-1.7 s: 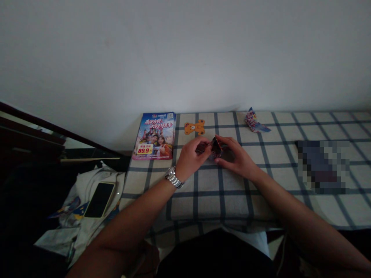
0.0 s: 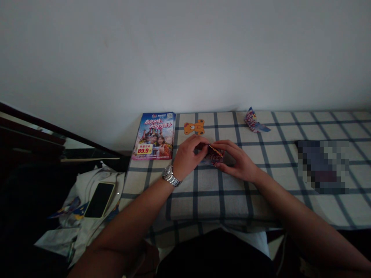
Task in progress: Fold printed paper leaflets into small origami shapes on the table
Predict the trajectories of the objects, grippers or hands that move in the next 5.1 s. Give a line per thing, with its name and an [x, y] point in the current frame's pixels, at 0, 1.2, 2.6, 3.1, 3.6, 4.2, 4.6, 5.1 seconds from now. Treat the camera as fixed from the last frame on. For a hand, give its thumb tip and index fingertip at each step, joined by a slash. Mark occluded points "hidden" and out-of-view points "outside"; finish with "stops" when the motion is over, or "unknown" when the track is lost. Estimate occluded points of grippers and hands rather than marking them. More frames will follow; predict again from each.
small folded colorful leaflet: [213, 154] [214, 162] [216, 152] stops
left hand: [207, 146]/[209, 146] [214, 150]/[214, 150] [213, 148]/[211, 145] stops
right hand: [217, 167]/[212, 147] [216, 154]/[216, 154] [225, 144]/[224, 145] [226, 144]/[226, 146] [227, 144]/[226, 146] [226, 144]/[226, 145] [225, 144]/[224, 145] [223, 147]/[221, 147]

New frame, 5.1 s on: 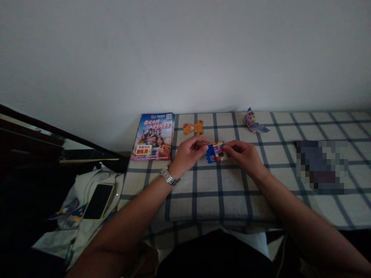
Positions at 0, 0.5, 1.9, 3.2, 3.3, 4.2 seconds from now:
right hand: [222, 147]/[221, 148] [223, 145]/[220, 144] [222, 148]/[219, 151] [222, 148]/[218, 152] [222, 147]/[218, 152] [219, 153]/[217, 156]

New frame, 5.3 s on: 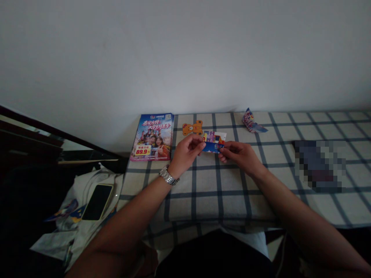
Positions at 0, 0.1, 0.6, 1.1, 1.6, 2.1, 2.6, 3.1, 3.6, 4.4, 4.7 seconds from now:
small folded colorful leaflet: [214, 142] [213, 141] [211, 141] [212, 146] [216, 146] [215, 147] [215, 154] [218, 155] [217, 154] [211, 145] [211, 145]
left hand: [207, 144]/[203, 143] [207, 144]/[203, 143] [205, 143]/[202, 143] [206, 144]/[206, 143] [207, 145]/[207, 143] [205, 145]/[207, 143] [208, 149]/[211, 146] [216, 167]/[222, 162] [214, 163]/[220, 154] [206, 152]/[210, 144] [209, 152]/[212, 143]
right hand: [220, 151]/[218, 150] [221, 149]/[217, 147] [218, 155]/[218, 143] [223, 148]/[222, 147] [226, 143]/[225, 146] [226, 143]/[223, 143] [221, 148]/[221, 145] [222, 148]/[219, 141] [221, 149]/[219, 144] [219, 156]/[216, 155] [217, 159]/[211, 155]

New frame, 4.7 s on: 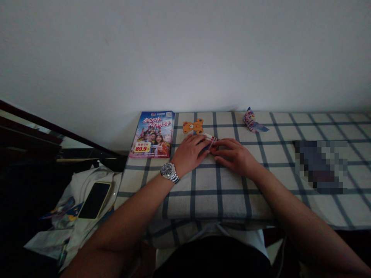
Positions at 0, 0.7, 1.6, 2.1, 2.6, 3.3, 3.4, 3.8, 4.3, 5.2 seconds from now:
small folded colorful leaflet: [211, 144] [212, 143] [212, 143] [212, 144] [213, 149] [213, 151] [213, 151] [213, 150] [213, 151] [213, 153]
left hand: [209, 151]/[213, 142] [209, 151]/[215, 145] [210, 155]/[214, 147] [212, 157]/[215, 149] [209, 155]/[211, 151] [208, 150]/[210, 148] [209, 150]/[210, 148] [208, 148]/[211, 141] [209, 150]/[212, 145] [209, 152]/[213, 148]
right hand: [217, 158]/[211, 154] [221, 151]/[215, 148] [220, 152]/[215, 148] [217, 155]/[213, 154] [220, 151]/[217, 151] [220, 150]/[217, 149] [220, 150]/[217, 149] [219, 147]/[217, 146] [219, 146]/[216, 146] [217, 149]/[216, 141]

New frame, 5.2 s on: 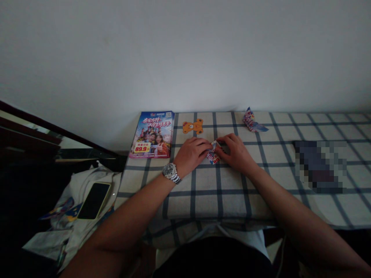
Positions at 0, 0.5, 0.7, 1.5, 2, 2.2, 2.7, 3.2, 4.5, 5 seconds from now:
left hand: [209, 152]/[213, 148] [212, 149]/[215, 142] [212, 148]/[214, 142] [212, 148]/[214, 146] [215, 149]/[216, 148] [213, 147]/[215, 143] [212, 144]/[211, 144] [211, 144]/[210, 143] [216, 151]/[216, 147] [214, 147]/[213, 148]
right hand: [217, 149]/[216, 141] [217, 150]/[222, 141] [218, 150]/[219, 140] [218, 148]/[219, 152] stops

